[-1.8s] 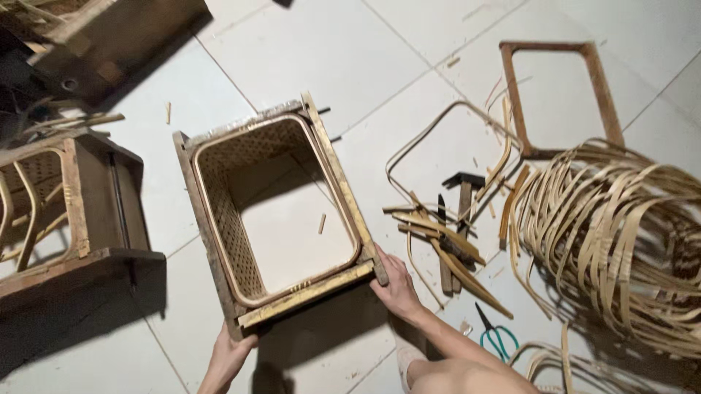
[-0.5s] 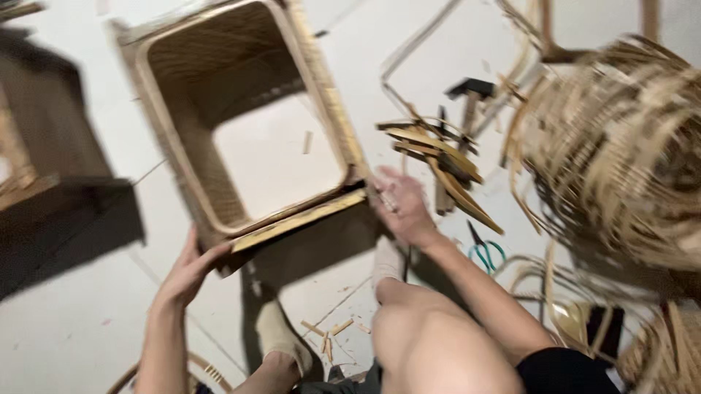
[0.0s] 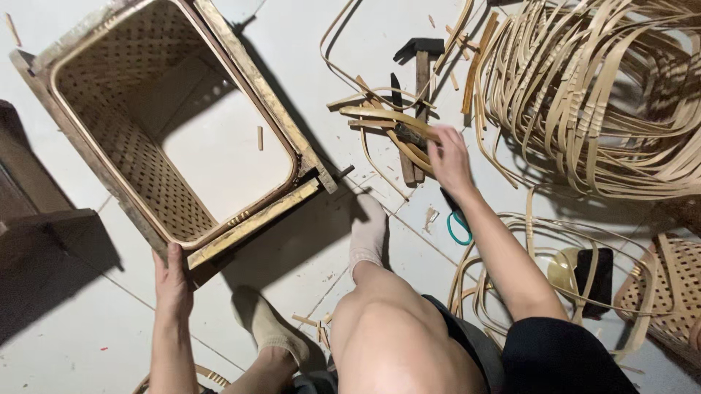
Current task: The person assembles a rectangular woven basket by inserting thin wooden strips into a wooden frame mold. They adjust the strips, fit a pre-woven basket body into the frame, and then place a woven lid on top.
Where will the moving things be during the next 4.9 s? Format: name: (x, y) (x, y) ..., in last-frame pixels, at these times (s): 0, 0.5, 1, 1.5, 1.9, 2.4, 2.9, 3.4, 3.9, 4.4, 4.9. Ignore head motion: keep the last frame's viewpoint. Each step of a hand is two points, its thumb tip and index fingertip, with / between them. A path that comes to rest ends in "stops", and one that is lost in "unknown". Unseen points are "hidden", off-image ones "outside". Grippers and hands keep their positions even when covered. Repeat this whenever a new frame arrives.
rectangular wooden mold with yellow edges: (181, 126) (186, 130) (215, 109) (203, 98) (189, 101) (195, 102) (196, 99) (184, 106) (208, 110) (219, 115) (197, 119)
rectangular woven basket body: (175, 120) (174, 121) (174, 114) (167, 110) (161, 107) (161, 107) (164, 101) (162, 104) (174, 107) (167, 110) (186, 112)
dark-bladed knife with wooden handle: (402, 131) (397, 125) (387, 34) (82, 119) (55, 122) (53, 146) (140, 122) (227, 97) (254, 122) (282, 148) (311, 174)
left hand: (174, 245)/(162, 227) (176, 243)/(165, 227) (191, 219)/(168, 209) (196, 204)/(174, 194) (196, 200)/(172, 190) (200, 200)/(173, 190) (200, 202)/(182, 192) (208, 205)/(169, 192) (257, 195)/(254, 190) (248, 200)/(245, 194) (177, 192)/(119, 166)
right hand: (431, 142)/(428, 131) (387, 124)/(411, 115) (379, 21)/(388, 23) (84, 97)/(95, 89) (73, 92)/(95, 94) (73, 102)/(89, 100) (58, 98)/(83, 80) (277, 55)/(287, 46) (338, 177)/(332, 126) (364, 182)/(357, 137) (333, 123)/(324, 99)

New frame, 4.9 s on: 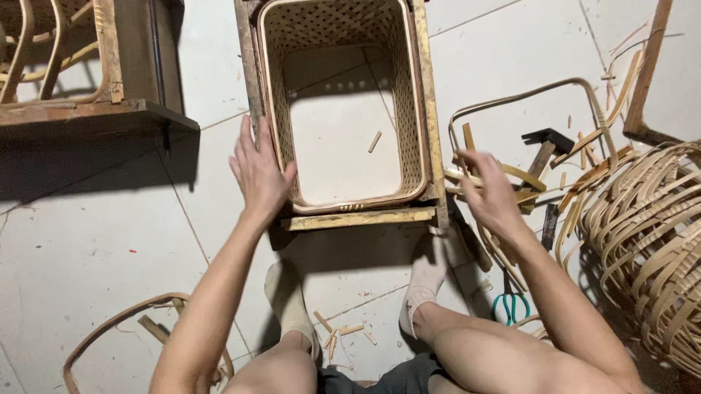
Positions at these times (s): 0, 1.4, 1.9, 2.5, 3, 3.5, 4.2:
left hand: (286, 162)/(257, 117) (374, 207)/(373, 198) (375, 204)/(376, 193) (289, 169)/(261, 125) (276, 163)/(259, 114) (282, 156)/(266, 112) (282, 153)/(264, 108)
right hand: (459, 178)/(460, 153) (447, 231)/(446, 211) (430, 247)/(445, 200) (447, 176)/(451, 142) (423, 149)/(428, 102) (375, 234)/(354, 213) (376, 201)/(367, 184)

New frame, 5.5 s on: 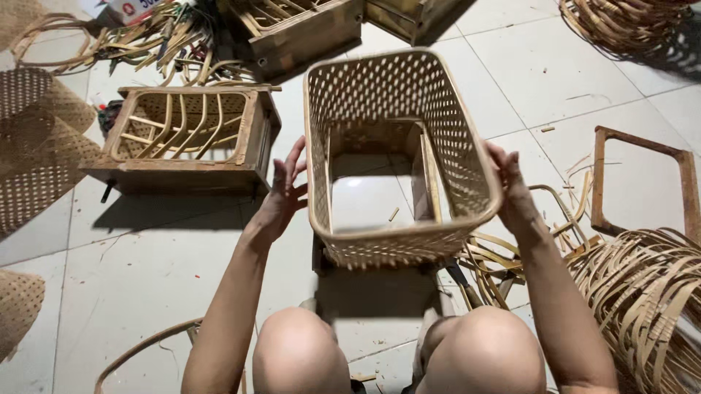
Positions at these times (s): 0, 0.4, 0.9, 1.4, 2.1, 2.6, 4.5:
rectangular woven basket body: (400, 153) (404, 150) (417, 149) (411, 153) (408, 147) (430, 126) hidden
left hand: (285, 164)/(307, 145) (344, 216)/(323, 173) (334, 193)/(331, 186) (328, 196)/(325, 197) (334, 243)/(322, 199) (355, 238)/(351, 199) (309, 255)/(289, 228)
right hand: (515, 171)/(478, 154) (462, 208)/(479, 183) (458, 217)/(479, 197) (452, 220)/(473, 199) (420, 262)/(428, 231) (451, 270)/(439, 251) unknown

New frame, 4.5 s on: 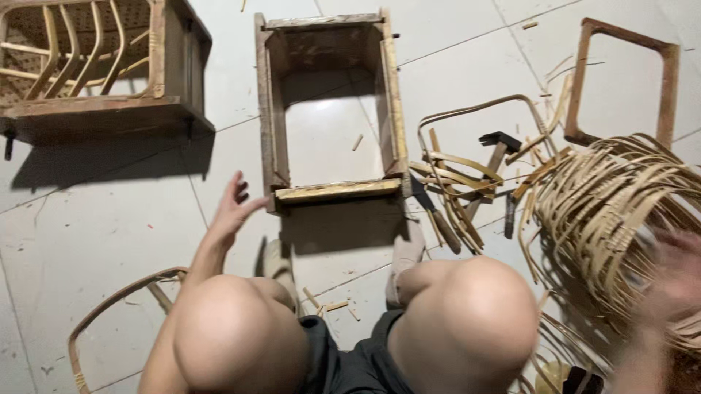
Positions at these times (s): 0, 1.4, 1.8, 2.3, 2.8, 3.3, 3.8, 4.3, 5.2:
rectangular wooden mold with yellow edges: (332, 112) (336, 116) (335, 115) (339, 170) (342, 196) (337, 198) (342, 199) stops
left hand: (269, 198)/(243, 170) (294, 216)/(282, 191) (291, 215)/(284, 195) (294, 280)/(287, 248) (324, 149)/(333, 114) (345, 112)/(353, 103) (346, 110)/(350, 89) (282, 95)/(280, 104) (273, 82)/(278, 102)

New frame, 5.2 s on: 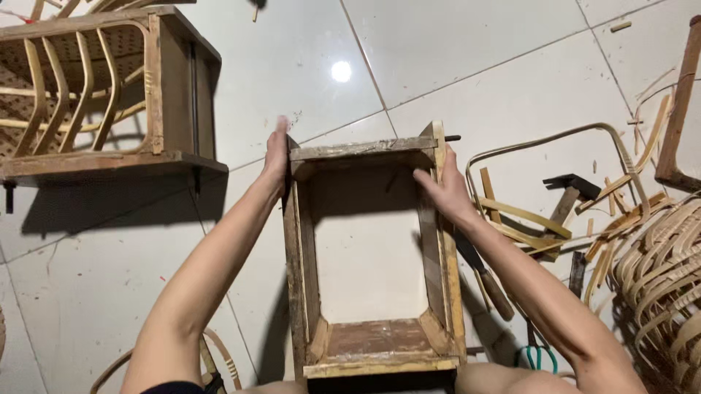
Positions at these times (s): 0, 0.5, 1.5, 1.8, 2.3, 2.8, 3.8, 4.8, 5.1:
rectangular wooden mold with yellow edges: (375, 257) (362, 260) (357, 256) (358, 254) (358, 245) (359, 238) (362, 253) (372, 261) (374, 257)
left hand: (288, 118)/(295, 134) (295, 142)/(294, 145) (381, 205)/(378, 205) (397, 240)/(393, 231) (293, 141)/(281, 148) (291, 142)/(267, 143) (290, 146)/(293, 154) (298, 185)/(288, 172) (321, 326)/(289, 283)
right hand: (416, 166)/(442, 134) (473, 129)/(444, 124) (463, 135)/(446, 130) (461, 133)/(443, 128) (467, 128)/(437, 120) (462, 129)/(439, 131) (437, 135)/(443, 130) (451, 160)/(452, 137) (458, 323)/(464, 283)

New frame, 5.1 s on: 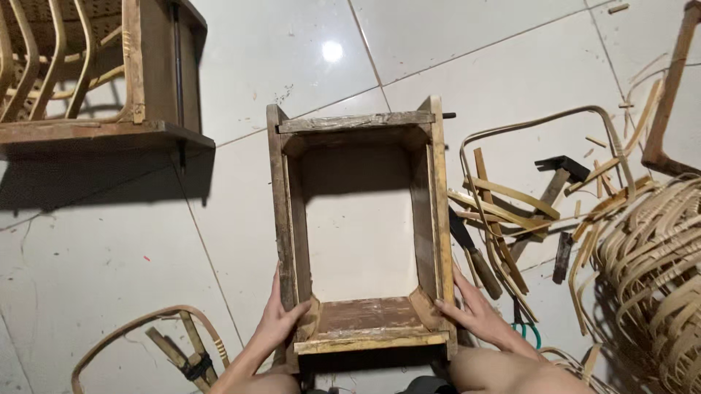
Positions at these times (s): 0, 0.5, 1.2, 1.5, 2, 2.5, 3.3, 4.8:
rectangular wooden mold with yellow edges: (364, 235) (342, 146) (322, 144) (314, 142) (316, 138) (314, 140) (311, 142) (323, 146)
left hand: (309, 303)/(277, 262) (286, 234)/(277, 213) (271, 272)/(263, 261) (262, 267)/(250, 262) (262, 265)/(250, 262) (262, 284)/(251, 262) (261, 285)/(251, 261) (271, 285)/(255, 255)
right hand: (444, 298)/(451, 261) (456, 203)/(447, 185) (457, 264)/(442, 252) (451, 262)/(435, 253) (454, 263)/(438, 254) (451, 263)/(434, 253) (448, 266)/(435, 257) (434, 246)/(434, 242)

